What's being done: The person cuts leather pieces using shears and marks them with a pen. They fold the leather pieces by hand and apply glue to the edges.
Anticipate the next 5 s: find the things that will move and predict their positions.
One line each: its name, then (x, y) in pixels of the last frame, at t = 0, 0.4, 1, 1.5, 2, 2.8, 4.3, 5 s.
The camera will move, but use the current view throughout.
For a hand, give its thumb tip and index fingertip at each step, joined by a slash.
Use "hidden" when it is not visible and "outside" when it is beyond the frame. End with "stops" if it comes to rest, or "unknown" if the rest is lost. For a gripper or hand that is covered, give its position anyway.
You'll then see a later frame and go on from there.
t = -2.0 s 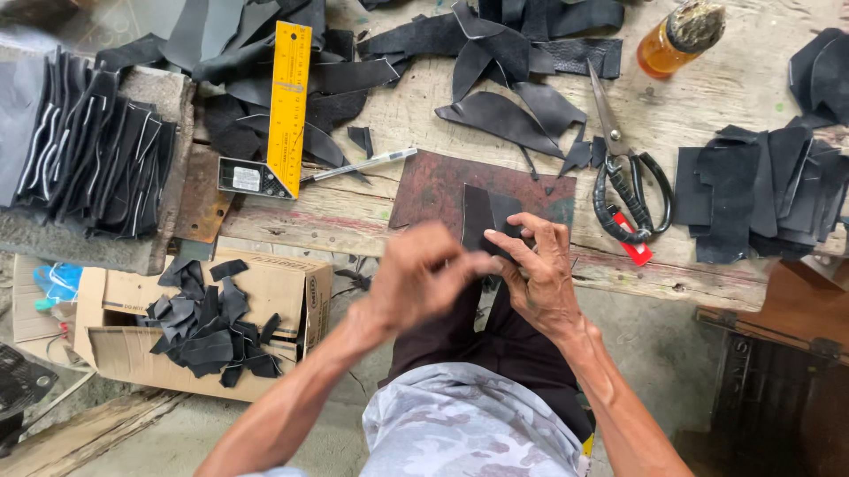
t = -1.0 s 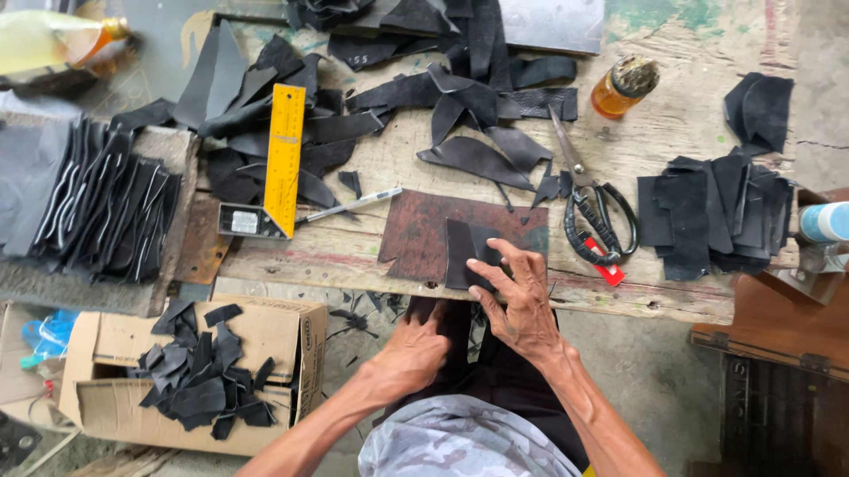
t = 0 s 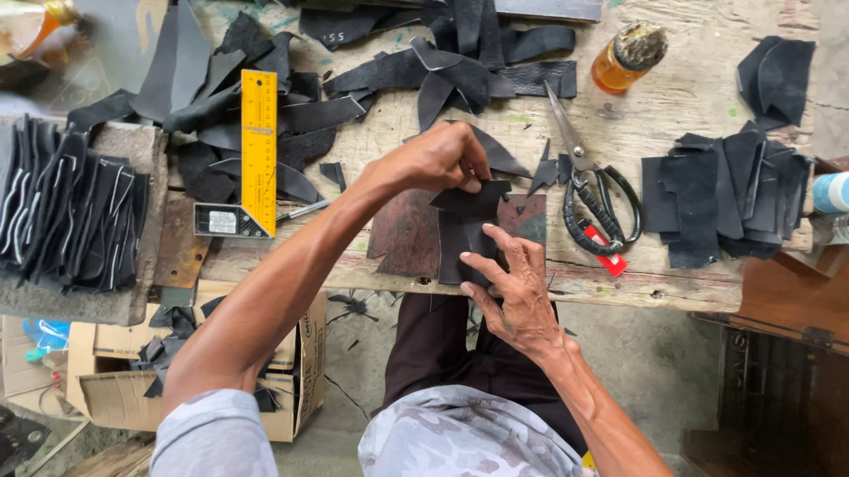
small angular black leather piece: (468, 231) (461, 234) (461, 231) (461, 232) (462, 230) (460, 229) (508, 252) (816, 64)
left hand: (474, 183)/(488, 176) (463, 198)/(469, 184) (468, 193)/(474, 178) (470, 187)/(477, 180) (465, 196)/(475, 180) (460, 192)/(473, 177) (475, 270)/(451, 202) (473, 276)/(464, 221)
right hand: (465, 287)/(466, 257) (461, 290)/(462, 252) (460, 290)/(461, 254) (460, 291)/(461, 254) (462, 290)/(462, 252) (462, 289)/(462, 252) (530, 252)/(532, 227) (827, 78)/outside

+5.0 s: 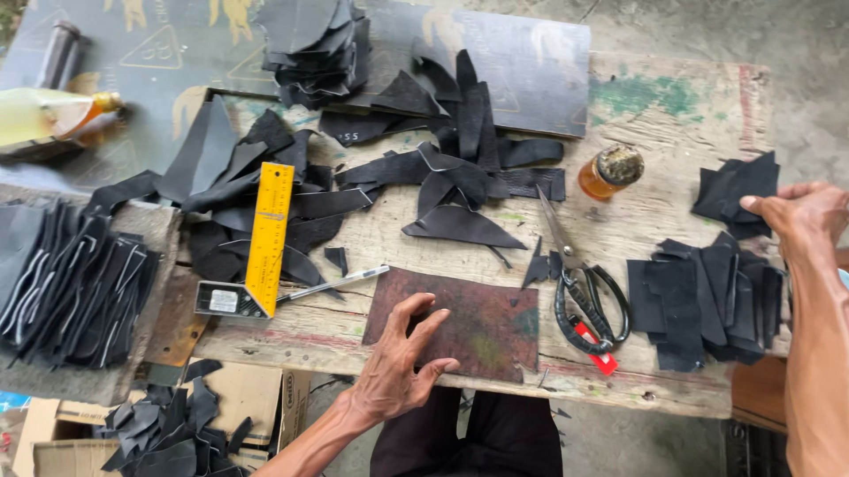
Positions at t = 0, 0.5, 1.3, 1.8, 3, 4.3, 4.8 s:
small angular black leather piece: (736, 189) (725, 176) stops
leaf-shaped seamed black leather piece: (308, 20) (308, 20) outside outside (445, 309) (429, 329) (445, 317)
left hand: (452, 366)/(444, 313) (447, 352)/(435, 312) (276, 0)/outside (283, 14)/outside (397, 348)/(387, 299) (397, 332)/(414, 299) (413, 303)/(414, 269)
right hand: (748, 200)/(782, 202) (689, 259)/(707, 253) (475, 349)/(475, 329) (473, 345)/(474, 326) (474, 376)/(482, 341) (501, 379)/(500, 341) (492, 381)/(485, 358)

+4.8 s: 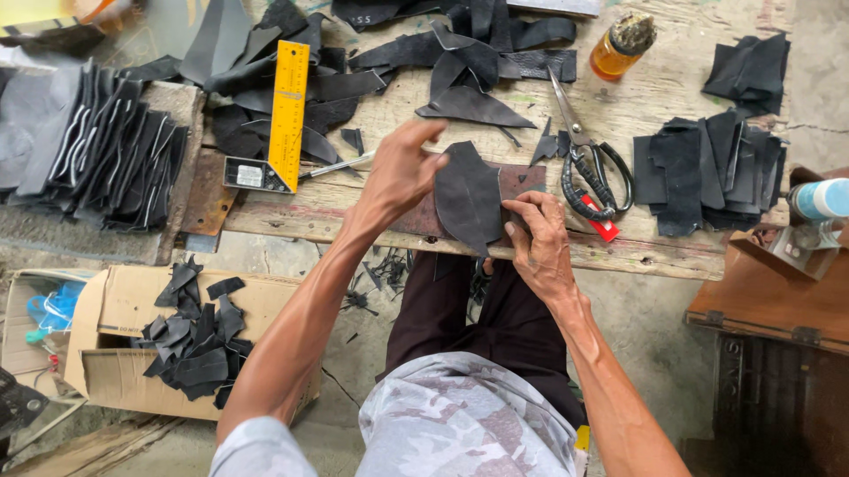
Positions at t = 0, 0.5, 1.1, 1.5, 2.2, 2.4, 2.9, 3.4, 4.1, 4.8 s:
leaf-shaped seamed black leather piece: (467, 197) (460, 198) (460, 198) (460, 197) (469, 191) (456, 163) (465, 186) stops
left hand: (442, 158)/(443, 127) (433, 223)/(424, 164) (436, 220)/(424, 166) (436, 220)/(424, 165) (456, 168)/(455, 151) (436, 177)/(431, 168) (439, 192)/(434, 190) (442, 192)/(435, 188) (444, 194)/(427, 205) (443, 189)/(429, 195)

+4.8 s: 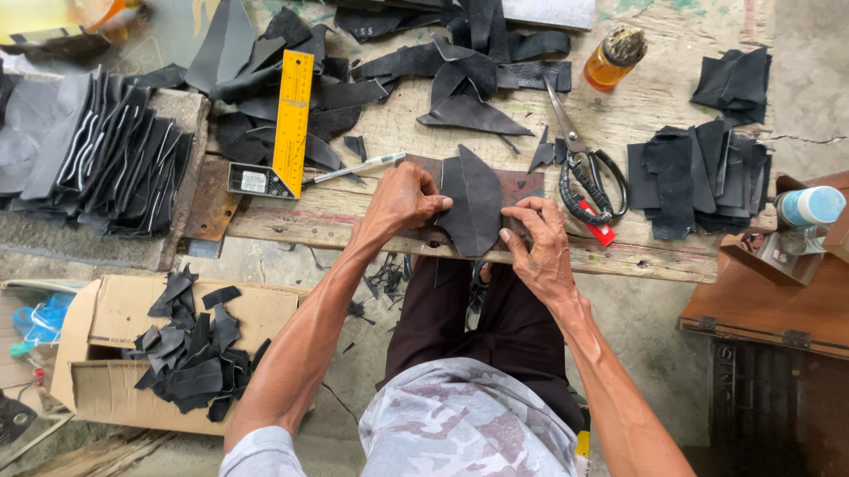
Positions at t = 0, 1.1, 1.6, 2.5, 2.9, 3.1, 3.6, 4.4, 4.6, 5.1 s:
leaf-shaped seamed black leather piece: (470, 200) (467, 204) (465, 202) (465, 204) (466, 201) (467, 199) (468, 204) (469, 206) (469, 205) (455, 210)
left hand: (446, 197)/(431, 203) (439, 201)/(433, 213) (440, 200)/(434, 212) (439, 203)/(432, 215) (439, 194)/(434, 204) (437, 192)/(435, 200) (441, 196)/(437, 204) (441, 196)/(434, 205) (449, 212)/(434, 210) (455, 162)/(471, 170)

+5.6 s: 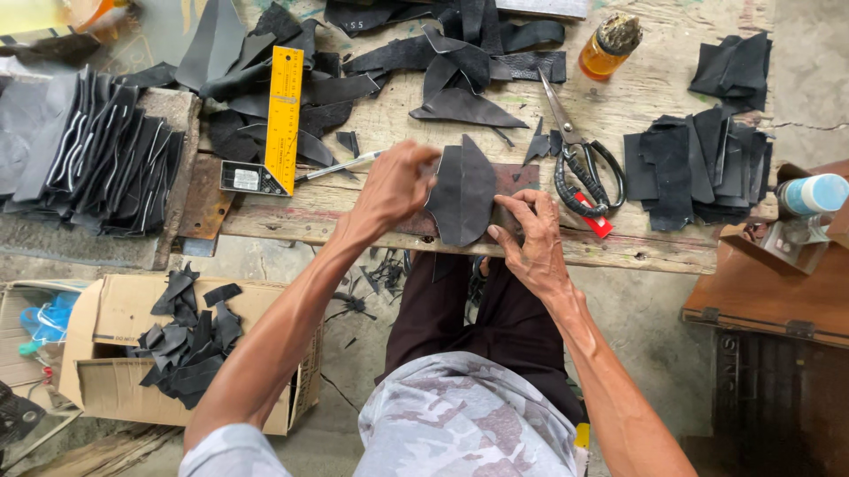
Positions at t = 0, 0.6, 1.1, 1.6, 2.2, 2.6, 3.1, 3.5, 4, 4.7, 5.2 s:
leaf-shaped seamed black leather piece: (462, 192) (460, 193) (456, 198) (454, 208) (458, 213) (460, 210) (457, 204) (460, 195) stops
left hand: (431, 177)/(437, 159) (423, 200)/(429, 177) (420, 201)/(431, 178) (421, 208)/(429, 187) (421, 221)/(427, 197) (420, 223)/(428, 197) (421, 225)/(428, 199) (425, 220)/(427, 198) (423, 219)/(424, 207) (421, 217)/(424, 209) (406, 204)/(407, 196)
right hand: (492, 229)/(499, 197) (485, 231)/(501, 192) (483, 233)/(496, 199) (481, 238)/(497, 201) (482, 245)/(499, 206) (487, 239)/(499, 205) (486, 236)/(496, 202) (480, 238)/(498, 199) (483, 237)/(495, 199) (485, 240)/(496, 201) (489, 241)/(498, 202)

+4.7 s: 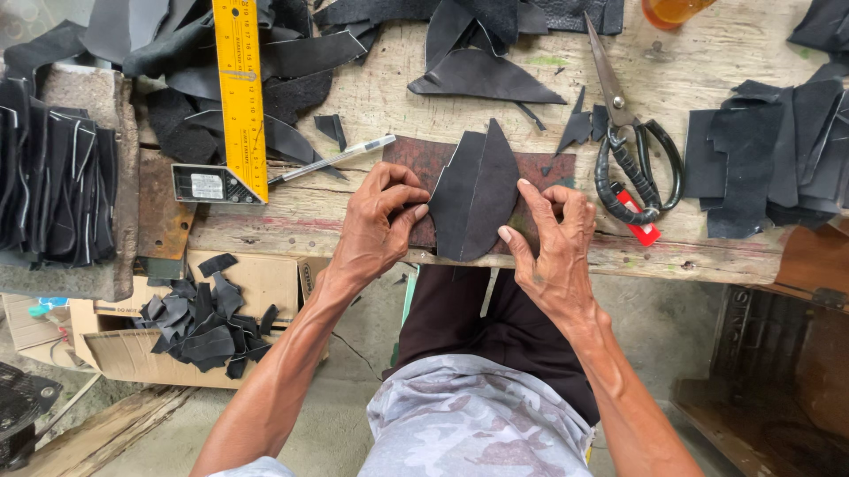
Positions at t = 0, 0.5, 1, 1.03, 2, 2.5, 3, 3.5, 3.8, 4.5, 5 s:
leaf-shaped seamed black leather piece: (474, 193) (474, 198) (474, 198) (474, 198) (474, 198) (474, 198) (474, 198) (474, 198) (474, 198) (478, 203) (475, 228)
left hand: (422, 209)/(425, 199) (402, 199)/(402, 188) (330, 183)/(324, 154) (330, 181)/(324, 154) (329, 176)/(328, 160) (329, 178)/(327, 160) (329, 176)/(327, 158) (329, 176)/(328, 157) (331, 176)/(327, 159) (464, 222)/(433, 181) (448, 210)/(433, 209)
right hand: (502, 235)/(520, 187) (508, 237)/(524, 189) (510, 239)/(529, 191) (510, 237)/(528, 190) (503, 234)/(521, 173) (494, 248)/(518, 168) (492, 257)/(519, 156) (493, 258)/(519, 154) (496, 256)/(521, 154) (494, 258)/(519, 156) (497, 279)/(523, 180)

